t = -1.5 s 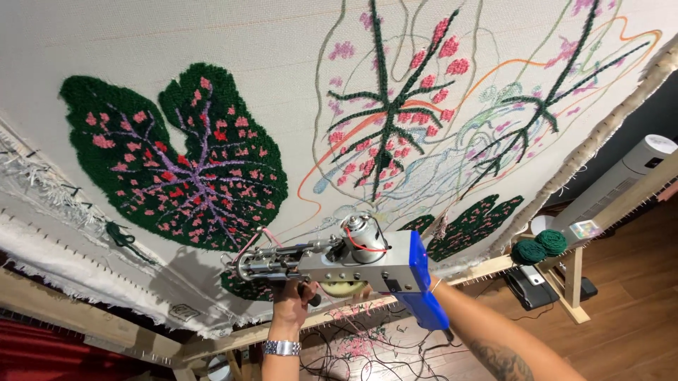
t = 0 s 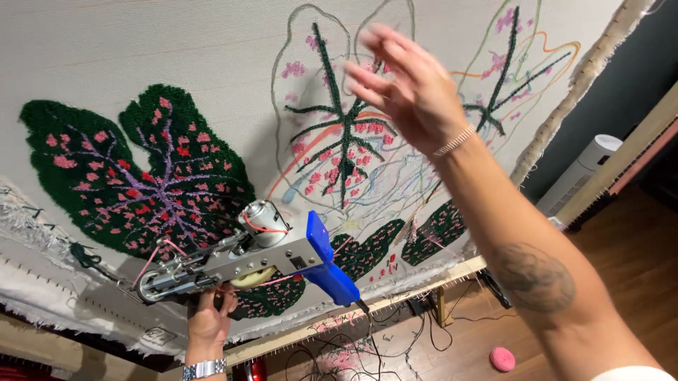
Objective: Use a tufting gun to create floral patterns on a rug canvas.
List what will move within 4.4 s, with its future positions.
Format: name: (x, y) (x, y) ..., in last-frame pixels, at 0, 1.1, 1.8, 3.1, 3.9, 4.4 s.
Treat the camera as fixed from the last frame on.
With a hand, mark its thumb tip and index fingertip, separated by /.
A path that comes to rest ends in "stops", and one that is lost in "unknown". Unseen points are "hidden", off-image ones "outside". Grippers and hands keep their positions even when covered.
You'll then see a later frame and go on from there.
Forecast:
silver and blue tufting gun: (260, 259) (283, 223) (435, 218) (476, 224) (469, 195) (441, 190)
left hand: (211, 280)/(226, 285) (236, 259)/(246, 260) (361, 228)/(370, 230) (401, 222)/(401, 225) (393, 185)/(393, 195) (378, 177)/(377, 186)
right hand: (395, 45)/(375, 26) (379, 255)/(333, 238) (459, 254)/(449, 253) (495, 268)/(499, 256) (478, 238)/(480, 231) (444, 233)/(449, 227)

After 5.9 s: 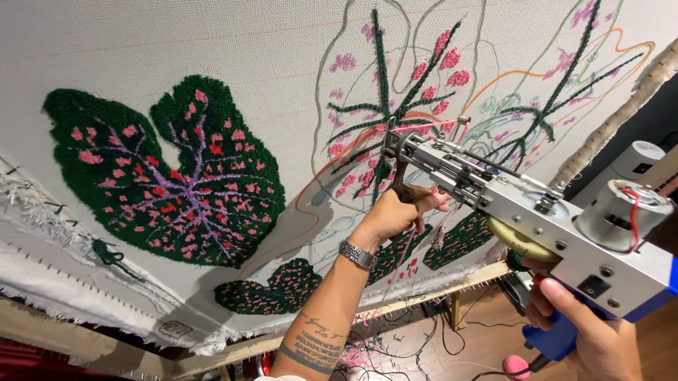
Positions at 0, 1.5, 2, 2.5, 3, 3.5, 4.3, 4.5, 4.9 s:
silver and blue tufting gun: (535, 220) (491, 213) (498, 211) (521, 224) (527, 226) (516, 214) (486, 204) (490, 202) (504, 211)
left hand: (440, 195)/(446, 199) (421, 183)/(416, 185) (421, 181)/(421, 178) (433, 205)/(440, 199) (438, 205)/(442, 211) (427, 192)/(430, 197) (412, 174)/(415, 179) (415, 174)/(419, 176) (424, 182)/(409, 191)
right hand: (551, 286)/(545, 271) (487, 260)/(493, 257) (495, 261)/(499, 255) (538, 283)/(538, 272) (546, 282)/(534, 274) (523, 266)/(514, 254) (487, 253)/(490, 250) (492, 251)/(496, 246) (508, 260)/(503, 250)

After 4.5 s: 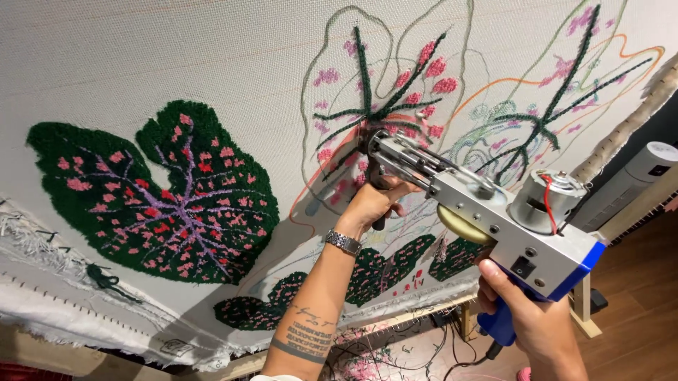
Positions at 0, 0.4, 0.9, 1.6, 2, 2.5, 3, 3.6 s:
silver and blue tufting gun: (487, 215) (501, 223) (541, 245) (510, 230) (492, 224) (477, 222) (483, 221) (537, 242)
left hand: (413, 187)/(417, 189) (421, 195)/(406, 204) (452, 223)/(443, 232) (432, 216)/(426, 217) (419, 203)/(421, 207) (410, 196)/(410, 197) (411, 189)/(412, 191) (441, 215)/(452, 218)
right hand: (488, 266)/(492, 260) (505, 274)/(501, 264) (561, 303)/(551, 292) (520, 282)/(513, 272) (496, 279)/(495, 264) (476, 274)/(483, 275) (482, 268)/(487, 265) (553, 301)/(545, 290)

